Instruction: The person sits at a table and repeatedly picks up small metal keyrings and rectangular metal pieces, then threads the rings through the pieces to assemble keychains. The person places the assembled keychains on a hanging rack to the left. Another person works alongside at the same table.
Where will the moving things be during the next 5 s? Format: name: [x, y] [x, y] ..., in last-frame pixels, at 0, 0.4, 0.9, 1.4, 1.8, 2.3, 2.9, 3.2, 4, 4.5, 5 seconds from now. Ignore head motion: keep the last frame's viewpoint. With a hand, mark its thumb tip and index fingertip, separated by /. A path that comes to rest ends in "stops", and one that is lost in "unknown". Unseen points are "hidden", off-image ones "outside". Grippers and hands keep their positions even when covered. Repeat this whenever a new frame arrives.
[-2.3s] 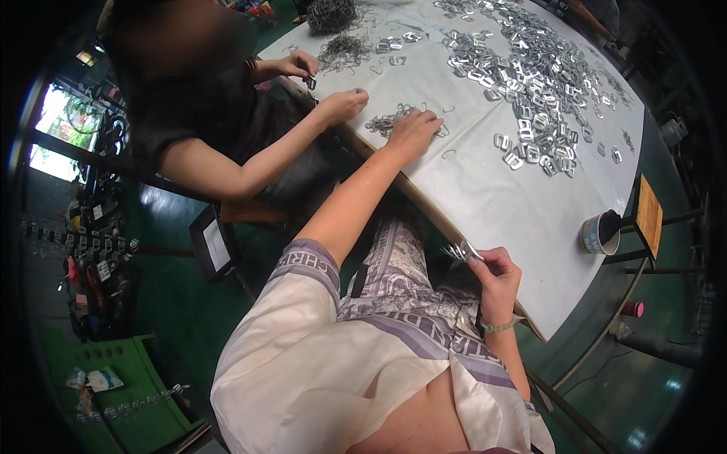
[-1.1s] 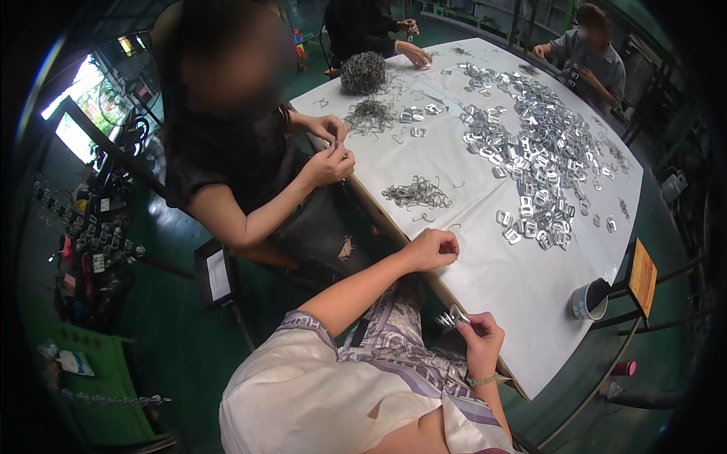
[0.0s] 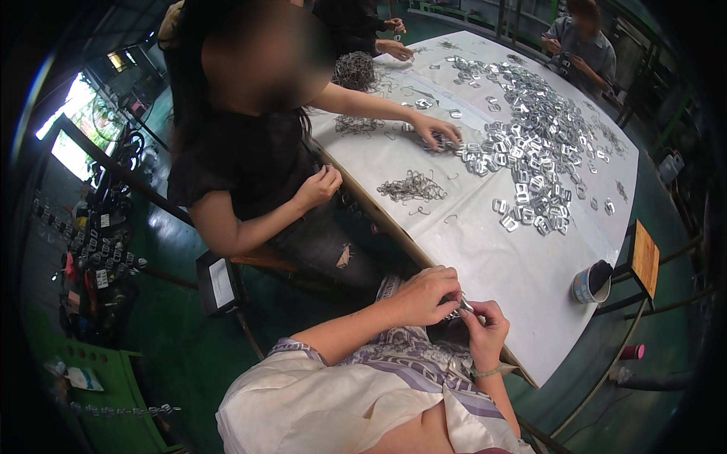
chain of linked metal buckles and hooks: [457, 310] [458, 308] [453, 313] [448, 322] [453, 310] [460, 302] [455, 308] [456, 311] [451, 313] stops
rectangular silver buckle: [509, 222] [509, 222] [509, 222] [511, 216] [476, 274] [464, 291] [467, 303] [465, 307] [459, 309] stops
left hand: [452, 305]/[453, 299] [457, 308]/[460, 301] [454, 318]/[458, 313] [455, 325]/[457, 320] [457, 311]/[458, 305] [457, 312]/[457, 306] [427, 247]/[428, 244] [399, 190]/[399, 190] [400, 179]/[399, 176] [411, 188]/[411, 185] [409, 191]/[406, 184]
right hand: [463, 312]/[467, 305] [459, 314]/[466, 305] [503, 259]/[507, 255] [504, 218]/[515, 221] [486, 277]/[485, 275] [470, 304]/[470, 298] [474, 314]/[475, 310] [470, 318]/[471, 314] [467, 320]/[467, 316] stops

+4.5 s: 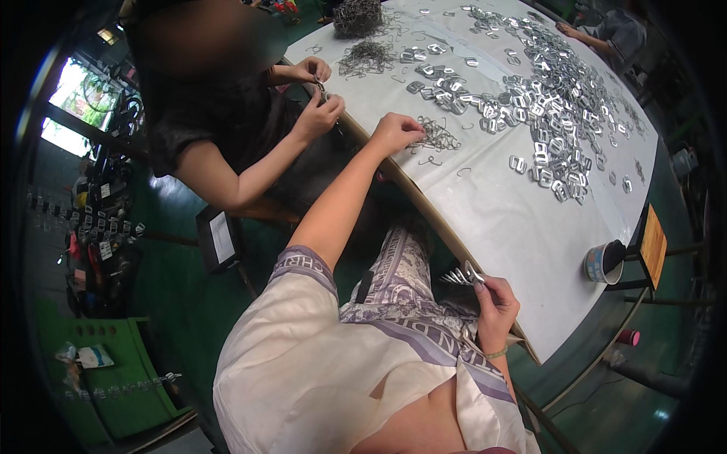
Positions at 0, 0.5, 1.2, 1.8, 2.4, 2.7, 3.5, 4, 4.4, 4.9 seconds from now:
chain of linked metal buckles and hooks: [461, 276] [459, 273] [475, 271] [466, 279] [462, 272] [470, 255] [465, 264] [472, 264] [467, 265] [473, 268]
rectangular silver buckle: [559, 191] [559, 191] [559, 191] [562, 211] [531, 204] [490, 238] [479, 256] [485, 259] [482, 254] [486, 261]
small wire hook: hidden hidden [479, 261] [481, 281] [478, 268] hidden hidden hidden hidden hidden
small wire hook: hidden hidden hidden hidden hidden hidden hidden hidden [484, 215] [488, 254]
left hand: [422, 136]/[423, 133] [420, 139]/[417, 131] [472, 268]/[470, 261] [471, 285]/[475, 281] [470, 278]/[469, 272] [474, 259]/[470, 254] [438, 178]/[441, 175] [428, 143]/[431, 142] [471, 223]/[474, 221] [476, 257]/[480, 254]
right hand: [478, 285]/[479, 278] [475, 282]/[475, 277] [481, 277]/[482, 273] [549, 203]/[554, 193] [535, 209]/[537, 206] [495, 244]/[494, 238] [485, 265]/[487, 263] [484, 270]/[487, 268] stops

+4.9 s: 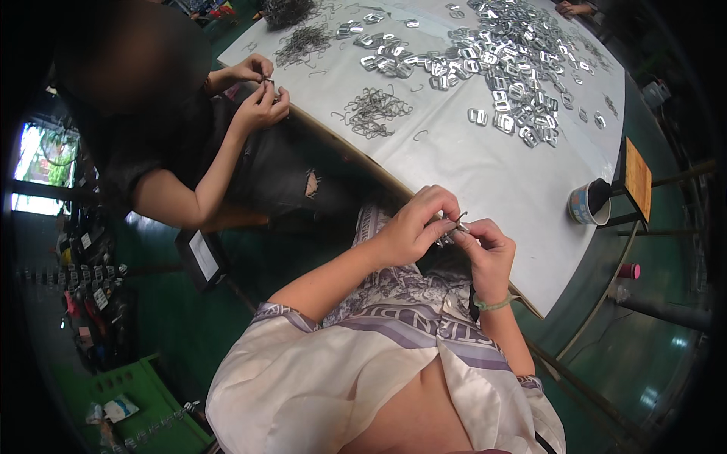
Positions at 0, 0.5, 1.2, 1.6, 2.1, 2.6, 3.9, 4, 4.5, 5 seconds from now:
rectangular silver buckle: [528, 136] [528, 136] [514, 176] [490, 189] [494, 192] [452, 211] [451, 228] [452, 229] [452, 230] [461, 228]
small wire hook: [460, 218] [458, 238] [463, 240] [463, 230] [456, 232] hidden hidden hidden hidden hidden
small wire hook: hidden hidden hidden hidden hidden hidden hidden hidden [438, 162] [456, 225]
left hand: [448, 224]/[451, 219] [441, 241]/[448, 236] [448, 245]/[454, 240] [451, 238]/[456, 230] [446, 239]/[448, 232] [444, 230]/[443, 223] [412, 128]/[412, 128] [418, 148]/[419, 147] [428, 161]/[427, 162] [450, 230]/[448, 223]
right hand: [455, 235]/[458, 231] [535, 151]/[544, 141] [508, 178]/[507, 177] [487, 198]/[490, 185] [488, 195]/[492, 185] [461, 218]/[465, 213] [461, 240]/[462, 235] stops

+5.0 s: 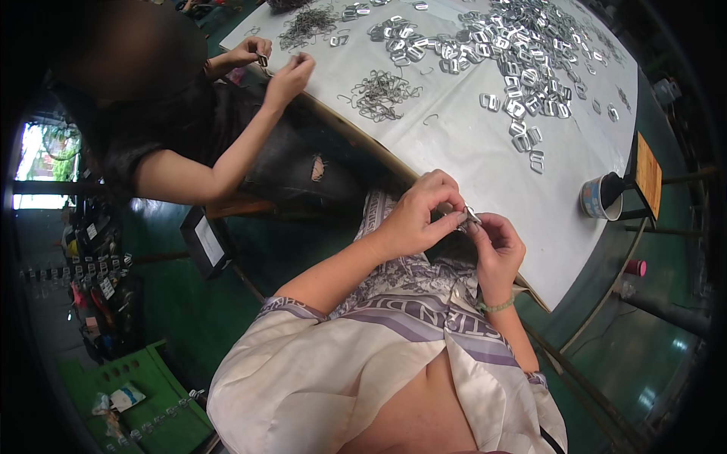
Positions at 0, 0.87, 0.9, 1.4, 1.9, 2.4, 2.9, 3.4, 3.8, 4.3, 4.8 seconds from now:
chain of linked metal buckles and hooks: [463, 222] [454, 238] [454, 239] [458, 233] [464, 222] [453, 226] [455, 225] [455, 228] [452, 231] stops
small pile of wire hooks: [383, 94] [383, 94] [383, 94] [383, 94] [383, 94] [387, 94] [406, 107] [411, 108] stops
rectangular silver buckle: [536, 161] [537, 156] [538, 155] [535, 184] [469, 209] [464, 220] [466, 221] [466, 224] [464, 228] [462, 233] [456, 232]
left hand: [459, 219]/[458, 211] [458, 239]/[465, 234] [457, 239]/[464, 234] [458, 234]/[464, 231] [459, 226]/[459, 221] [379, 103]/[380, 96] [391, 111]/[397, 108] [407, 112]/[413, 101] [408, 115]/[418, 110] [394, 109]/[412, 101] [389, 104]/[398, 99]
right hand: [474, 225]/[475, 219] [526, 153]/[539, 152] [527, 153]/[540, 153] [535, 184]/[539, 177] [478, 220]/[481, 208] [479, 233]/[480, 224] [479, 234]/[480, 227] [478, 238]/[479, 230] [475, 241]/[475, 231] [472, 244]/[472, 235] [467, 245]/[468, 236]

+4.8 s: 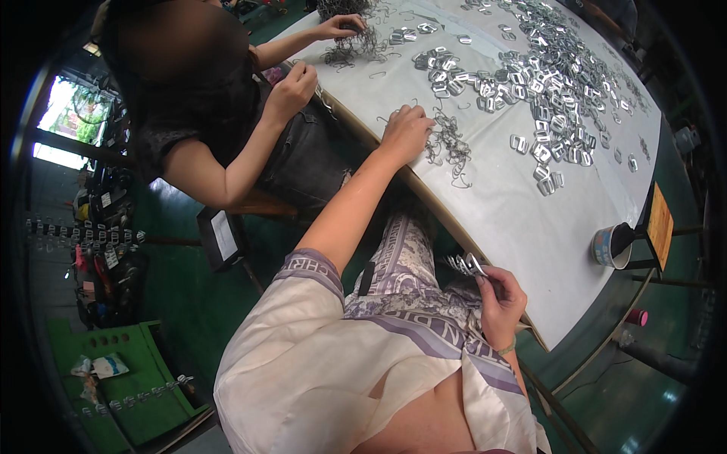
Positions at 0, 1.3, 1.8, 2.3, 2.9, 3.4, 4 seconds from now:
left hand: [424, 133]/[434, 129] [441, 121]/[440, 122] [430, 119]/[430, 118] [385, 99]/[383, 96] [386, 107]/[389, 106] [411, 132]/[414, 131] [399, 119]/[401, 115]

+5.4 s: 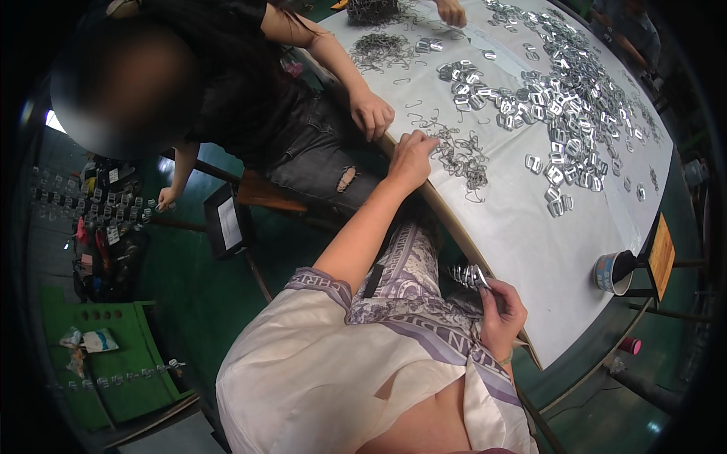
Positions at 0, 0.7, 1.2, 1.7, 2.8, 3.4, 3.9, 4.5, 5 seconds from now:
small pile of wire hooks: [460, 155] [467, 164] [471, 172] [471, 172] [483, 180] [470, 179] stops
cluster of silver buckles: [466, 85] [466, 85] [466, 85] [466, 85] [466, 85] [476, 85] [485, 108] stops
left hand: [424, 152]/[438, 146] [445, 149]/[456, 138] [426, 128]/[433, 116] [460, 134]/[469, 123] [490, 184]/[489, 171] [480, 94]/[475, 77] [469, 78]/[467, 74] [469, 65]/[468, 64] [460, 60]/[460, 59]

